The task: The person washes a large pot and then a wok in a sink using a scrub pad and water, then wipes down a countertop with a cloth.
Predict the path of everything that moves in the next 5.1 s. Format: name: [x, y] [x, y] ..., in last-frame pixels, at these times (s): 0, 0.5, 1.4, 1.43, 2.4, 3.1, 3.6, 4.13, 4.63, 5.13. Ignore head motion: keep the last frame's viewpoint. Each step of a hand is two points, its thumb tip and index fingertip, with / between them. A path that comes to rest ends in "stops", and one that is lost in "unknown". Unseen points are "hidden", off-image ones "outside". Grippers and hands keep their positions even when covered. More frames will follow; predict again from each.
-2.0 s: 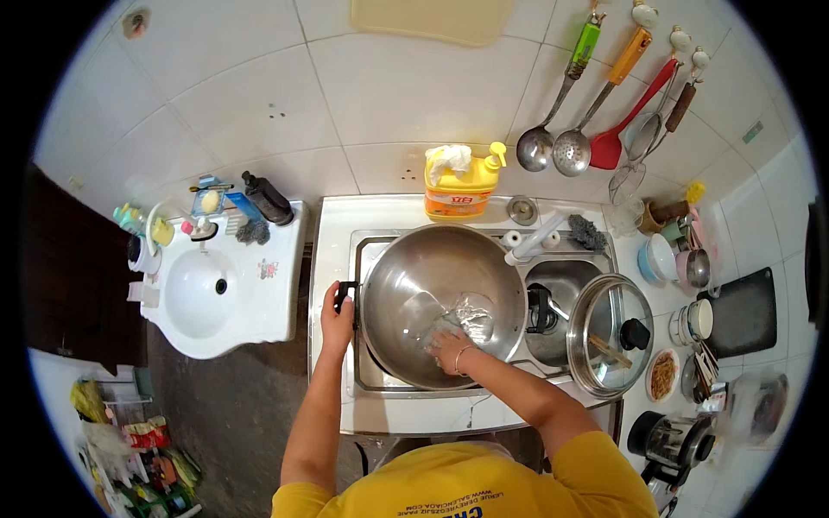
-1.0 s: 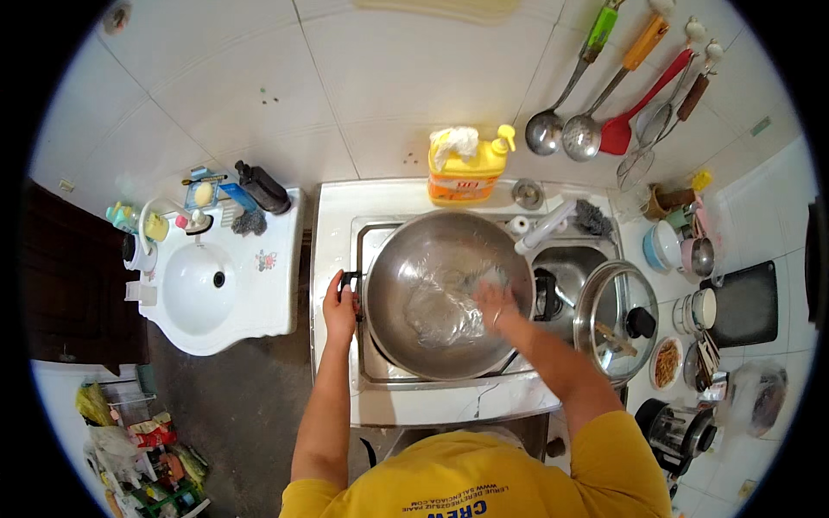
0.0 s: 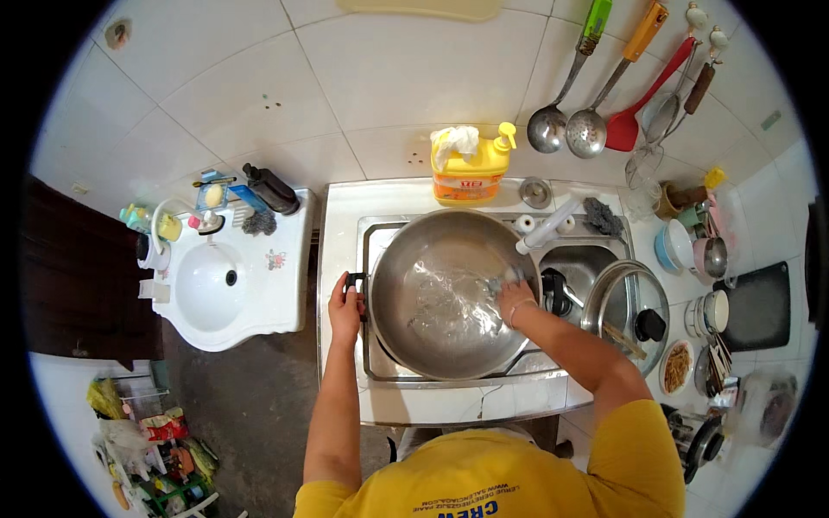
gray scrub pad: [509, 281] [391, 305] [391, 306] [387, 305] [453, 299] [528, 311] [386, 340] [505, 325] [405, 310] [473, 321]
right hand: [506, 310]/[501, 296] [379, 304]/[379, 291] [390, 321]/[388, 305] [386, 316]/[384, 301] [457, 317]/[451, 312] [537, 331]/[520, 317] [402, 360]/[390, 335] [514, 331]/[509, 323] [414, 337]/[410, 314] [471, 339]/[475, 329]

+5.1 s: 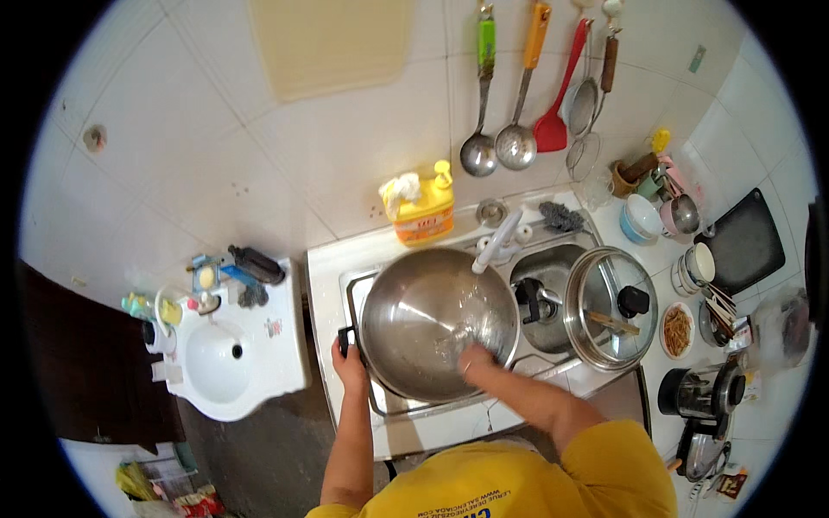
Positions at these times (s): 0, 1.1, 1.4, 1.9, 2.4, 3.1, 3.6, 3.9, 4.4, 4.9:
gray scrub pad: [466, 346] [468, 287] [478, 349] [444, 299] [437, 326] [435, 380] [483, 327] [427, 350] [468, 334] [413, 327]
left hand: [353, 347]/[343, 336] [361, 350]/[351, 340] [366, 345]/[354, 338] [360, 350]/[347, 339] [353, 351]/[347, 342] [353, 351]/[351, 344] [360, 354]/[350, 342] [359, 362]/[349, 349] [454, 351]/[443, 326] [424, 332]/[421, 332]
right hand: [467, 362]/[470, 353] [469, 303]/[470, 298] [489, 365]/[492, 361] [449, 324]/[444, 305] [429, 346]/[431, 323] [440, 390]/[435, 388] [484, 347]/[486, 341] [439, 348]/[431, 341] [535, 292]/[541, 277] [523, 299]/[525, 296]

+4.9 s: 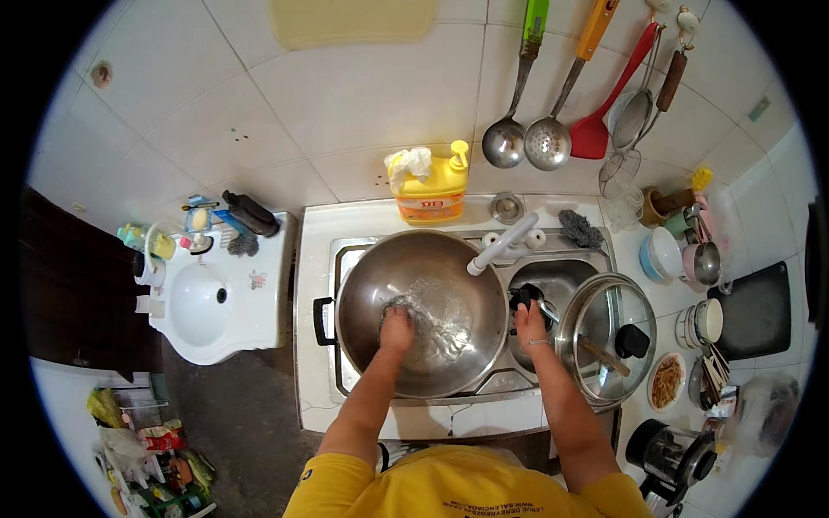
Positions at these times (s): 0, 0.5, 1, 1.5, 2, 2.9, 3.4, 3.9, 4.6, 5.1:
gray scrub pad: [399, 308] [446, 307] [452, 314] [454, 332] [417, 334] [406, 310] [448, 324] [402, 366] [495, 314] [401, 260]
left hand: [410, 316]/[406, 315] [417, 303]/[429, 320] [455, 318]/[445, 305] [454, 331]/[455, 322] [432, 335]/[432, 333] [445, 326]/[446, 333] [456, 339]/[458, 314] [421, 381]/[422, 372] [493, 323]/[495, 312] [396, 254]/[390, 247]

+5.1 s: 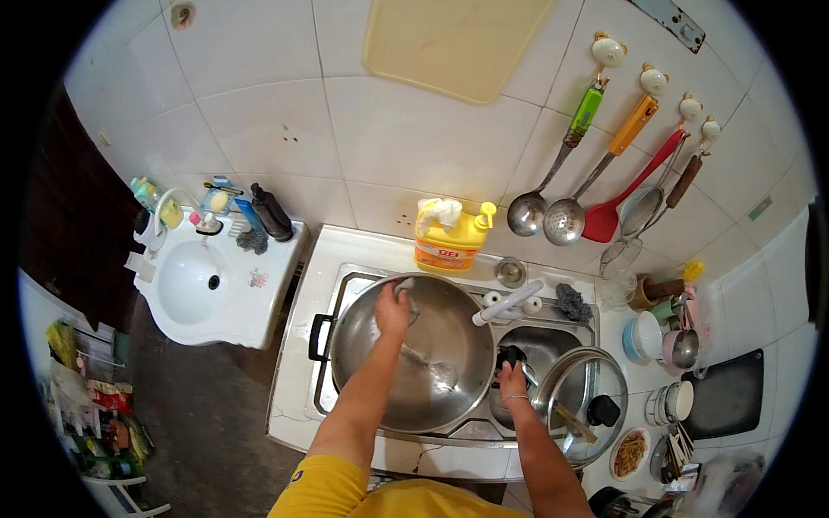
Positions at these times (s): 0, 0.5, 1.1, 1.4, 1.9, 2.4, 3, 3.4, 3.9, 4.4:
gray scrub pad: [405, 297] [406, 368] [401, 386] [378, 331] [349, 372] [377, 287] [430, 410] [404, 402] [458, 357] [472, 402]
left hand: [403, 291]/[398, 282] [408, 372]/[407, 368] [413, 402]/[421, 393] [392, 349]/[395, 342] [369, 394]/[363, 390] [371, 316]/[373, 303] [445, 426]/[444, 409] [430, 425]/[422, 408] [473, 369]/[467, 346] [478, 414]/[484, 394]
right hand: [504, 363]/[507, 364] [504, 363]/[515, 355] [500, 374]/[511, 342] stops

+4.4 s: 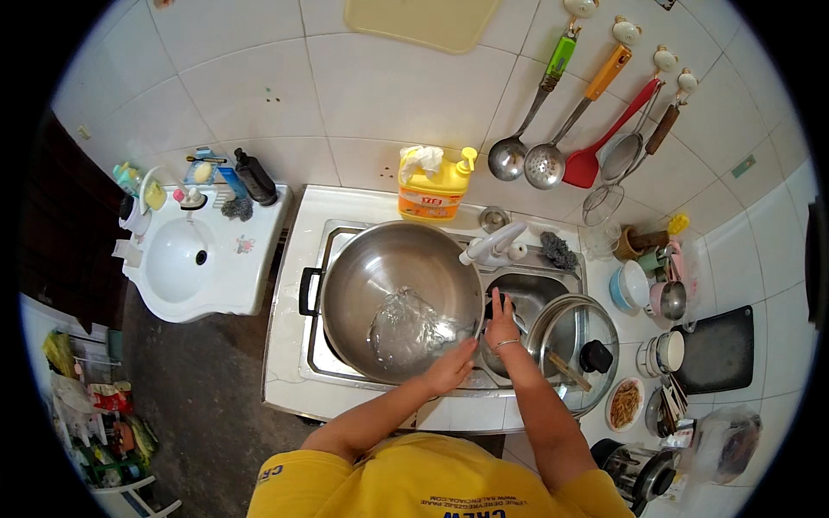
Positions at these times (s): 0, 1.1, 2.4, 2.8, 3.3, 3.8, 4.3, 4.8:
gray scrub pad: [464, 352] [411, 328] [354, 312] [437, 349] [477, 292] [459, 362] [330, 299] [395, 225]
left hand: [470, 364]/[475, 344] [429, 362]/[427, 341] [366, 331]/[365, 316] [445, 361]/[451, 349] [480, 321]/[488, 295] [457, 390]/[461, 354] [346, 332]/[333, 304] [380, 255]/[396, 230]

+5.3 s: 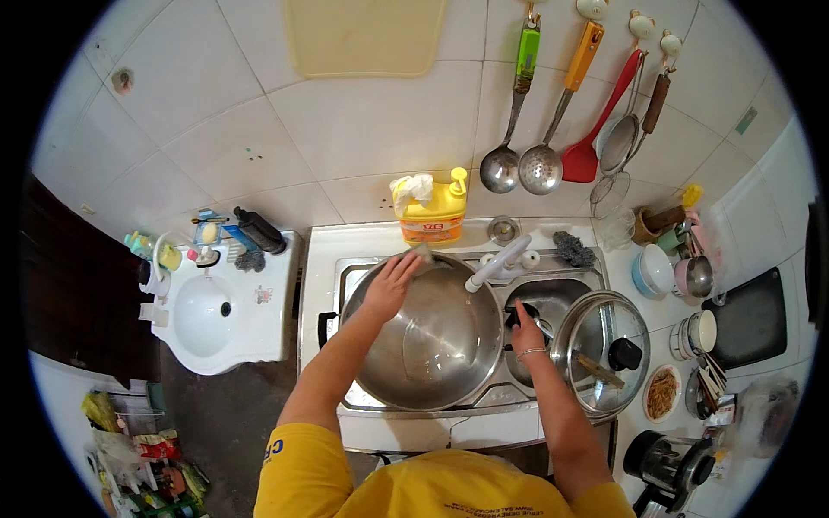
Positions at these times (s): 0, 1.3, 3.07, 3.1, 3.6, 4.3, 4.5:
gray scrub pad: [417, 256] [417, 347] [417, 267] [430, 266] [436, 273] [415, 343] [415, 343]
left hand: [406, 289]/[412, 271] [420, 381]/[415, 357] [405, 262]/[407, 259] [416, 259]/[417, 256] [435, 270]/[430, 260] [406, 359]/[410, 342] [361, 349]/[367, 331]
right hand: [516, 327]/[518, 299] [511, 326]/[516, 295] [515, 326]/[519, 295] [516, 327]/[519, 295] [517, 326]/[520, 295] [506, 334]/[509, 308] [444, 363]/[446, 346]

